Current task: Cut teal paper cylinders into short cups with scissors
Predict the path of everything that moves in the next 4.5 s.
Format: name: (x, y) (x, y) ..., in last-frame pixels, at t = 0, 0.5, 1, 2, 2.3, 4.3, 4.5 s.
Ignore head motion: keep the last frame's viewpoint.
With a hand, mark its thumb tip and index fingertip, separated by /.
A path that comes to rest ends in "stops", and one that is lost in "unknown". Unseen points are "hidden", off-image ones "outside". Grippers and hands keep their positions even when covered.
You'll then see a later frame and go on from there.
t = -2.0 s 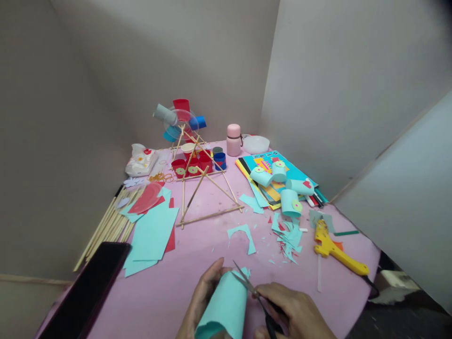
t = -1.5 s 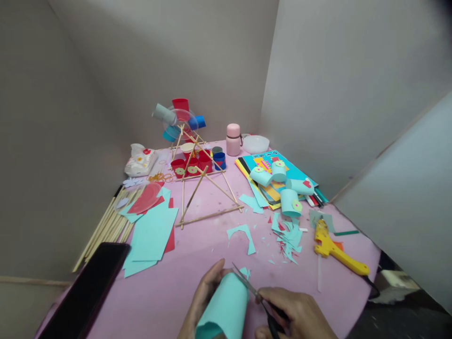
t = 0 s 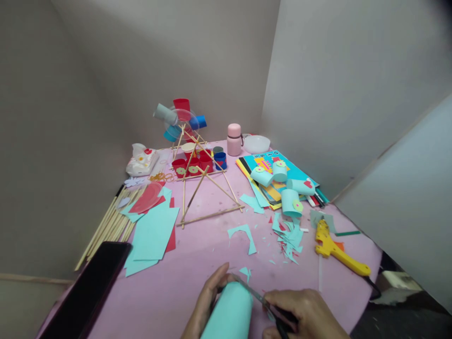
black-handled scissors: (266, 305) (265, 303) (267, 305) (263, 301) (264, 301) (265, 293) (268, 291)
left hand: (226, 273)/(230, 287) (234, 301)/(233, 274) (233, 290)/(237, 287) (234, 296)/(230, 270) (235, 296)/(236, 280) unknown
right hand: (267, 333)/(270, 328) outside/(258, 313) outside/(265, 322) (258, 338)/(257, 313) (260, 335)/(256, 312) (263, 333)/(247, 286) outside/(250, 286)

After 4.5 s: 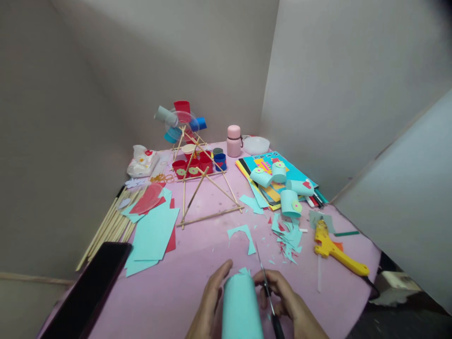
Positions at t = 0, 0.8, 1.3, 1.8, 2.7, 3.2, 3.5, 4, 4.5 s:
teal paper cup: hidden (238, 310) (238, 310) (229, 303) (217, 293) (227, 291) stops
black-handled scissors: (267, 290) (265, 301) (271, 299) (267, 306) (259, 292) (265, 287) (271, 283) (271, 283) (277, 277)
right hand: (262, 338)/(249, 286) (272, 337)/(266, 321) (270, 337)/(268, 324) (281, 335)/(268, 321) (257, 329)/(250, 297) (275, 296)/(261, 270) (276, 290)/(267, 271) (282, 290)/(266, 269) (269, 289)/(272, 268)

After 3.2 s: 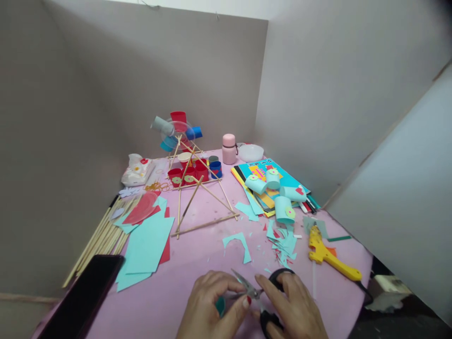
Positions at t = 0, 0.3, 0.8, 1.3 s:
black-handled scissors: (261, 297) (267, 293) (267, 293) (273, 286)
left hand: (247, 297)/(249, 300) (230, 270)/(229, 283) (251, 291)/(254, 299) (219, 253)/(214, 269)
right hand: (271, 306)/(257, 280) (272, 300)/(263, 280) (278, 300)/(262, 278) (265, 299)/(268, 276)

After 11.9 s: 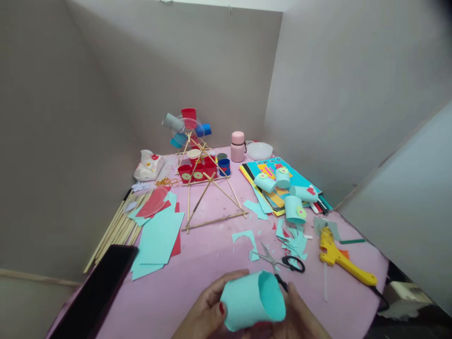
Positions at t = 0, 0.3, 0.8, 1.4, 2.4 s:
teal paper cup: (252, 300) (254, 307) (249, 307) (225, 308) (226, 310)
black-handled scissors: (278, 264) (278, 264) (278, 264) (275, 264) (290, 278)
teal paper scrap with curved cutout: (251, 235) (251, 235) (251, 235) (251, 235) (267, 221)
left hand: (225, 309)/(248, 276) (220, 285)/(249, 275) (221, 285)/(249, 281) (211, 280)/(240, 287) (214, 275)/(239, 280)
right hand: (283, 280)/(244, 281) (281, 311)/(250, 279) (261, 332)/(249, 269) (278, 287)/(271, 265) (296, 287)/(287, 267)

